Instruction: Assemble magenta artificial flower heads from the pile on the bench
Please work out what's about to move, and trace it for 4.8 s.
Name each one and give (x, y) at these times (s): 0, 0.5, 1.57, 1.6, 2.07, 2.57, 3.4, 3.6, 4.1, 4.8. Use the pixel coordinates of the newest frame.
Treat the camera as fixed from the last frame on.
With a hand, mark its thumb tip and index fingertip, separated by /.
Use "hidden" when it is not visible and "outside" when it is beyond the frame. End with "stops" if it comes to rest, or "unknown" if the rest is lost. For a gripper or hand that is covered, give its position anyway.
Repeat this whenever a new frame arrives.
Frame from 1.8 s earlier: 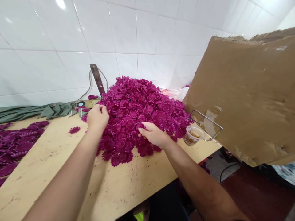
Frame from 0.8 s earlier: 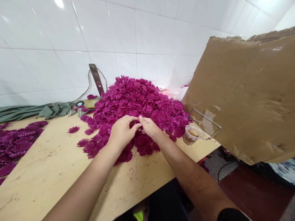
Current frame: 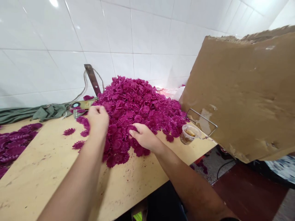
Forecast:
left hand: (106, 108)/(108, 110) (120, 123)/(123, 119) (135, 128)/(135, 126) (135, 129)/(135, 127) (120, 117)/(120, 116) unknown
right hand: (131, 129)/(130, 131) (134, 122)/(137, 130) (133, 119)/(135, 130) (133, 119)/(134, 130) (127, 127)/(127, 130) (136, 126)/(137, 130) (128, 128)/(132, 130) (130, 132)/(130, 134) (133, 126)/(136, 133) (135, 125)/(134, 128)

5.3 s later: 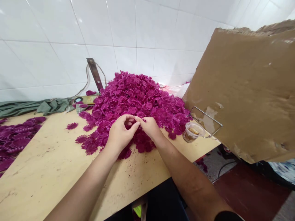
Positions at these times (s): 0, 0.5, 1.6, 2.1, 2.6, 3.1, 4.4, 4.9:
right hand: (134, 117)/(142, 127) (136, 114)/(131, 123) (138, 120)/(140, 124) (135, 115)/(137, 127) (134, 123)/(140, 127) (138, 122)/(141, 125) (134, 120)/(137, 126) (138, 125)/(139, 123)

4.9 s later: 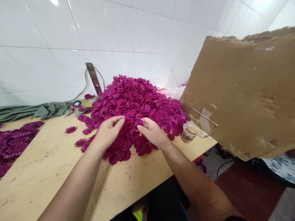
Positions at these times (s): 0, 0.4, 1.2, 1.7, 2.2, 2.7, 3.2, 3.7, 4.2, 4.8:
stack of magenta fabric flower petals: (139, 124) (118, 130) (123, 128) (114, 123) (105, 135) (110, 138) (96, 144) (104, 138) (105, 136) (101, 143)
right hand: (138, 127)/(138, 125) (133, 129)/(135, 127) (126, 121)/(126, 124) (116, 111)/(117, 114) (122, 112)/(121, 114) (115, 134)/(115, 133) (138, 111)/(136, 108) (105, 141)/(105, 139) (109, 126)/(112, 128) (120, 119)/(119, 119)

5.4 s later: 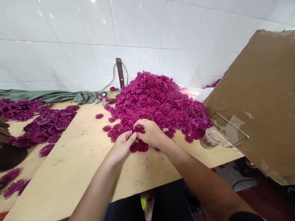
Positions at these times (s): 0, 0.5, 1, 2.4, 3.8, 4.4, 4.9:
stack of magenta fabric flower petals: (136, 130) (135, 131) (131, 132) (128, 131) (117, 135) (125, 132) (126, 131)
left hand: (139, 131)/(138, 139) (138, 134)/(134, 143) (134, 133)/(130, 141) (129, 124)/(127, 138) (118, 135)/(116, 149) (128, 133)/(126, 139) (130, 133)/(128, 127)
right hand: (136, 133)/(133, 129) (142, 121)/(141, 122) (129, 132)/(134, 131) (127, 133)/(132, 135) (155, 105)/(156, 108) (136, 125)/(140, 123) (136, 124)/(141, 121)

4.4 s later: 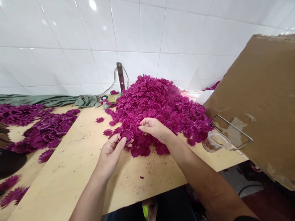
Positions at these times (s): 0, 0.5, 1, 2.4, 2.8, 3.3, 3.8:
stack of magenta fabric flower petals: (127, 136) (127, 135) (135, 132) (126, 125) (131, 128) (130, 129) (128, 130)
left hand: (130, 138)/(127, 143) (131, 137)/(129, 131) (139, 132)/(136, 134) (131, 121)/(128, 122) (136, 125)/(132, 125) (134, 124)/(133, 121) (134, 132)/(128, 124)
right hand: (138, 129)/(141, 126) (137, 128)/(142, 125) (133, 127)/(140, 126) (156, 113)/(155, 111) (133, 127)/(134, 126) (129, 130)/(135, 133) (152, 116)/(153, 114)

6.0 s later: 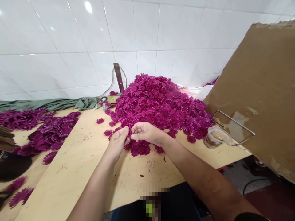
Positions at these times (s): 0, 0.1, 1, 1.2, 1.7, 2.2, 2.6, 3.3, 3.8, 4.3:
stack of magenta fabric flower petals: (129, 131) (129, 131) (131, 128) (135, 127) (133, 128) (137, 125) (138, 125) (138, 125) (139, 127) (111, 125)
left hand: (131, 125)/(127, 138) (131, 126)/(127, 140) (132, 127)/(132, 124) (141, 127)/(139, 127) (140, 126)/(134, 131) (141, 118)/(136, 131) (141, 125)/(138, 134) (142, 124)/(137, 130) (140, 119)/(136, 130) (113, 124)/(112, 125)
right hand: (129, 138)/(133, 133) (128, 136)/(133, 134) (136, 126)/(139, 127) (137, 131)/(139, 129) (133, 127)/(136, 125) (135, 126)/(138, 124) (144, 116)/(145, 118) (140, 127)/(140, 122) (139, 123)/(143, 123) (156, 115)/(158, 116)

